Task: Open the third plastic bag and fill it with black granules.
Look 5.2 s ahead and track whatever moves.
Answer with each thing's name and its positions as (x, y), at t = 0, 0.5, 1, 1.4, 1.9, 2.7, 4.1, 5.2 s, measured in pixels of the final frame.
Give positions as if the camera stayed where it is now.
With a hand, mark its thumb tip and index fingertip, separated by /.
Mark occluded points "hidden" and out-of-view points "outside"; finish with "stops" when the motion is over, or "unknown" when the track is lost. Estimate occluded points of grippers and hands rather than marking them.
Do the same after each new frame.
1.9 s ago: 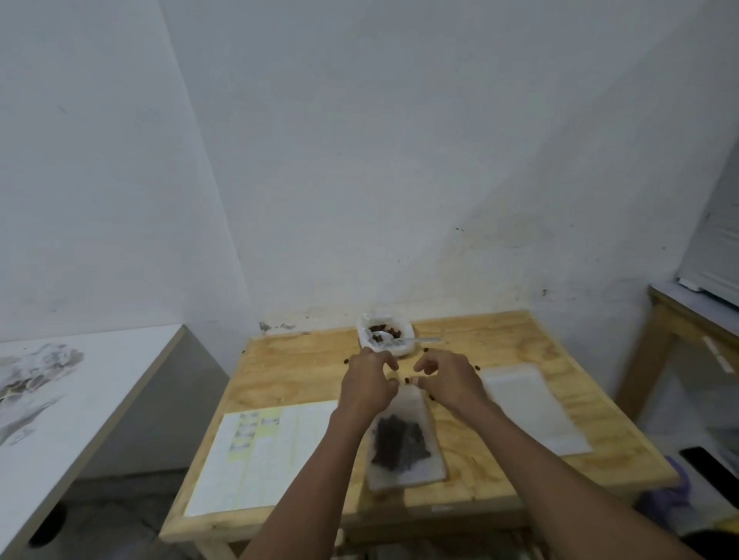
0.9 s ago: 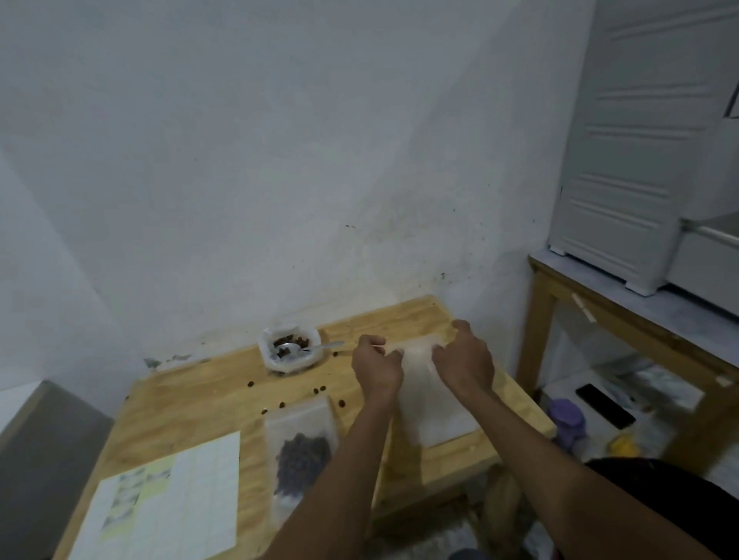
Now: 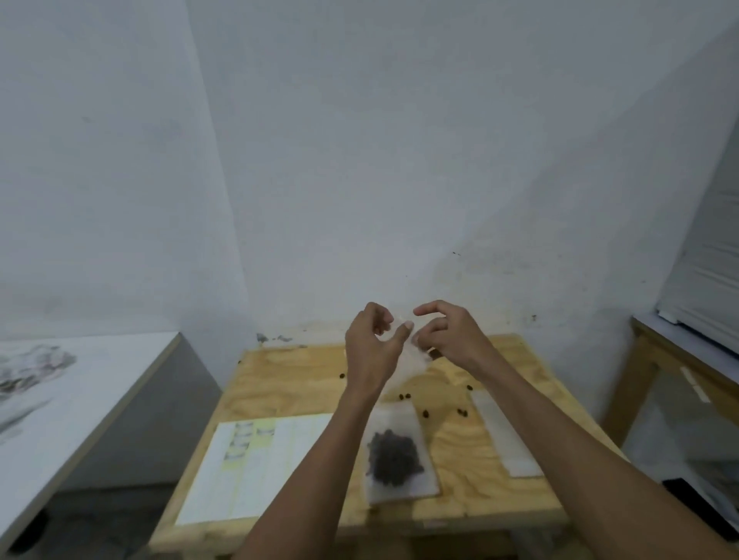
translucent zip plastic bag: (404, 356) (400, 358) (402, 363) (406, 365) (409, 362) (400, 332) (358, 367) (361, 367)
left hand: (409, 323)/(392, 324) (392, 337)/(403, 332) (399, 351)/(402, 335) (398, 353)/(406, 334) (400, 349)/(414, 320) (428, 353)/(394, 290) (380, 357)/(354, 337) (387, 363)/(361, 335)
right hand: (417, 341)/(416, 319) (415, 341)/(406, 337) (416, 348)/(402, 343) (418, 350)/(403, 340) (428, 347)/(414, 346) (427, 336)/(406, 314) (415, 352)/(408, 349) (408, 345)/(422, 347)

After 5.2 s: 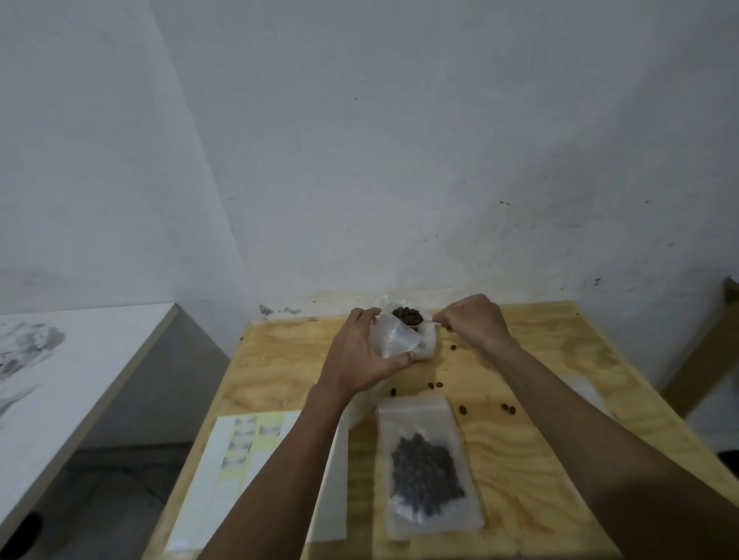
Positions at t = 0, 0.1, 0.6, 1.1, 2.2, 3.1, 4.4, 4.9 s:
metal spoon: (420, 319) (422, 318) (408, 324) hidden (410, 338) (417, 342) (430, 315) (441, 358)
left hand: (415, 352)/(380, 311) (413, 355)/(376, 313) (416, 358)/(377, 321) (412, 314)/(383, 303) (421, 352)/(380, 314) (413, 313)/(382, 297) (409, 338)/(365, 298) (408, 328)/(362, 291)
right hand: (439, 324)/(458, 328) (446, 324)/(465, 320) (441, 313)/(430, 316) (433, 340)/(425, 347) (435, 324)/(434, 331) (423, 343)/(424, 348) (463, 312)/(458, 319) (434, 313)/(424, 315)

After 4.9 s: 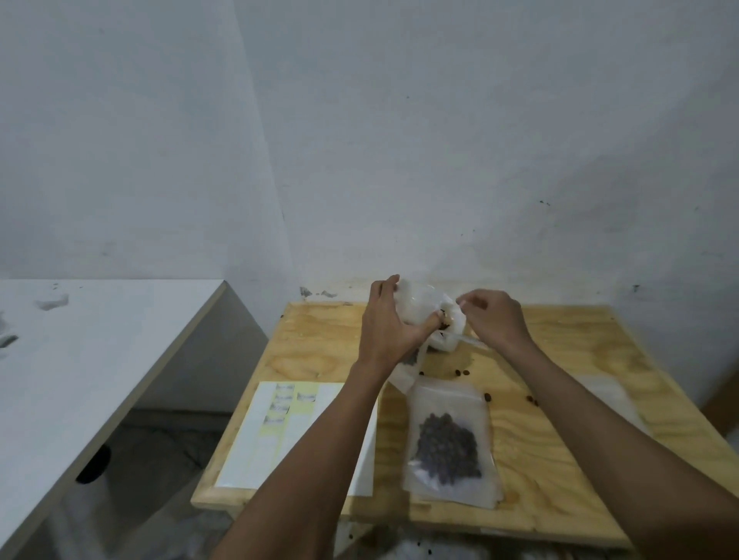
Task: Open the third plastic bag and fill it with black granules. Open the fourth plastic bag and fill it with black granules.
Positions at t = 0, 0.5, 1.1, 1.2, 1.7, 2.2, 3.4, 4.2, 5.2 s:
translucent zip plastic bag: (411, 337) (441, 330) (462, 356) (464, 360) (468, 370) (469, 373) (459, 443) (442, 446) (442, 446)
translucent zip plastic bag: (610, 406) (610, 406) (610, 406) (610, 406) (610, 406) (610, 406) (610, 406) (632, 443) (462, 345)
left hand: (441, 312)/(399, 277) (427, 284)/(410, 262) (446, 295)/(436, 290) (450, 300)/(440, 293) (448, 311)/(449, 301) (441, 318)/(448, 308) (471, 359)/(468, 356) (566, 380)/(550, 361) (455, 269)/(432, 278)
right hand: (466, 303)/(456, 305) (470, 276)/(477, 268) (457, 291)/(462, 286) (460, 293)/(466, 290) (473, 303)/(477, 300) (488, 319)/(486, 309) (510, 356)/(508, 365) (632, 389)/(645, 372) (468, 303)/(473, 274)

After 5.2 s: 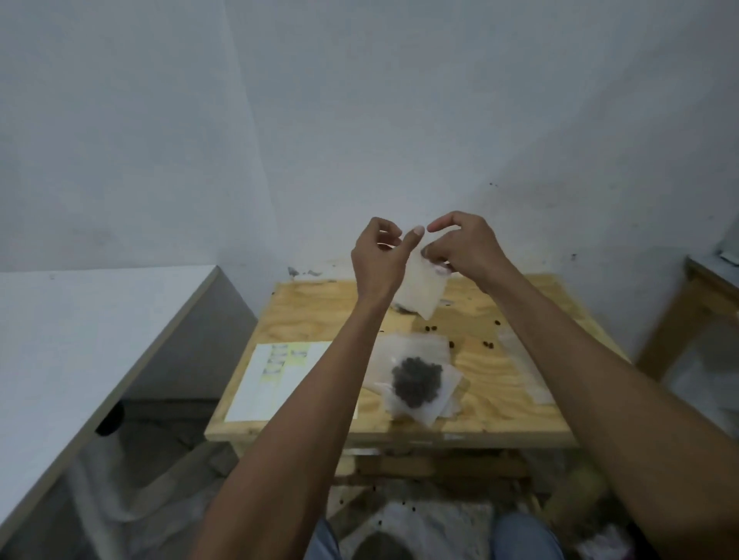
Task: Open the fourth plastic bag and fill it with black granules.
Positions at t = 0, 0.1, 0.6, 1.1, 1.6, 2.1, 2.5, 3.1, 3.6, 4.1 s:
translucent zip plastic bag: (420, 279) (411, 282) (406, 280) (406, 284) (422, 266) (406, 246) (396, 254) (384, 260) (393, 260) (396, 266)
metal spoon: (438, 299) (438, 299) (438, 299) (438, 299) (438, 299) (438, 299) (438, 299) (419, 290) (418, 287) (425, 281)
left hand: (416, 229)/(399, 237) (414, 234)/(399, 242) (399, 254)/(411, 254) (407, 268)/(413, 254) (420, 255)/(432, 246) (437, 273)/(399, 212) (425, 277)/(387, 232) (415, 281)/(388, 261) (420, 287)/(398, 266) (418, 295)/(395, 272)
right hand: (428, 256)/(431, 234) (423, 256)/(425, 238) (420, 255)/(408, 254) (429, 266)/(417, 253) (455, 247)/(442, 234) (429, 247)/(416, 231) (433, 245)/(428, 247) (427, 291)/(423, 293) (424, 291)/(418, 293) (449, 290)/(438, 284)

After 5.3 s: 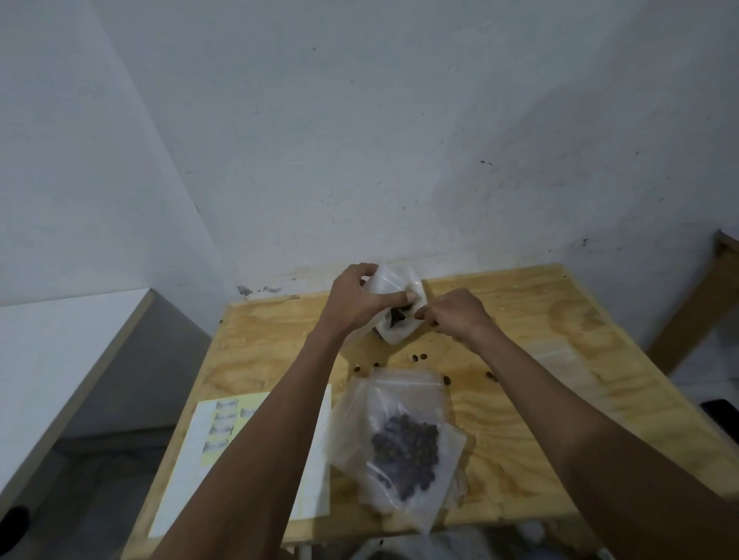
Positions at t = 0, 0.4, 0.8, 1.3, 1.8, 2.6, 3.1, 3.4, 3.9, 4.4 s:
translucent zip plastic bag: (379, 303) (362, 321) (359, 330) (359, 328) (381, 309) (360, 324) (358, 331) (359, 332) (376, 319) (360, 333)
metal spoon: (409, 315) (408, 297) (391, 303) (412, 291) (421, 305) (410, 289) (388, 294) (419, 300) stops
left hand: (412, 294)/(387, 270) (398, 323)/(360, 282) (404, 323)/(361, 284) (398, 300)/(363, 279) (405, 267)/(394, 269) (398, 316)/(356, 276) (404, 320)/(359, 282) (394, 296)/(358, 284) (402, 274)/(383, 287) (401, 308)/(362, 283)
right hand: (420, 320)/(422, 321) (433, 303)/(451, 299) (410, 298)/(418, 304) (442, 299)/(432, 305) (431, 305)/(425, 316) (437, 298)/(454, 290) (421, 285)/(418, 294) (448, 306)/(436, 308) (427, 311)/(425, 315) (436, 309)/(436, 310)

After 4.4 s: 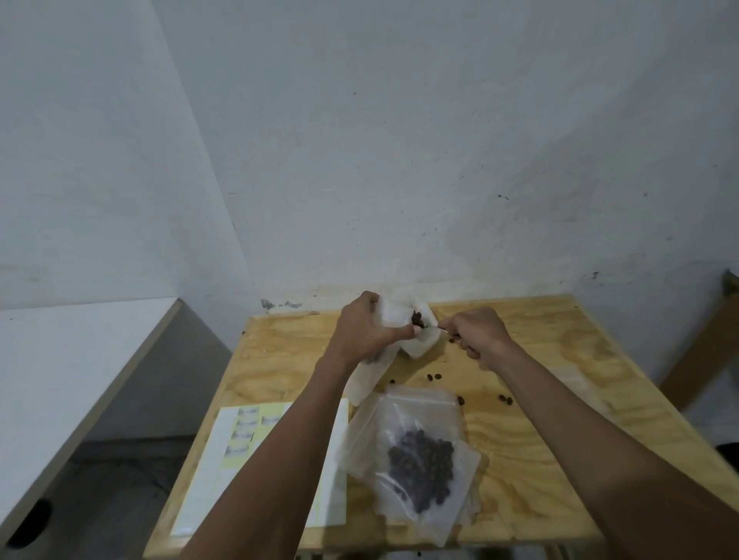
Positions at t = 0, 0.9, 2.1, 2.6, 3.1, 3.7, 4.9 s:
translucent zip plastic bag: (379, 350) (376, 341) (379, 323) (392, 314) (403, 320) (409, 337) (418, 434)
metal spoon: (432, 326) (410, 311) (449, 353) stops
left hand: (420, 327)/(382, 303) (424, 333)/(372, 286) (401, 272)/(370, 270) (373, 268)/(357, 253) (386, 255)/(382, 251) (387, 281)/(389, 276) (385, 390)/(382, 384)
right hand: (452, 331)/(451, 332) (434, 299)/(419, 306) (401, 294)/(409, 284) (416, 264)/(416, 253) (410, 255)/(407, 246) (428, 286)/(420, 270) (408, 388)/(431, 358)

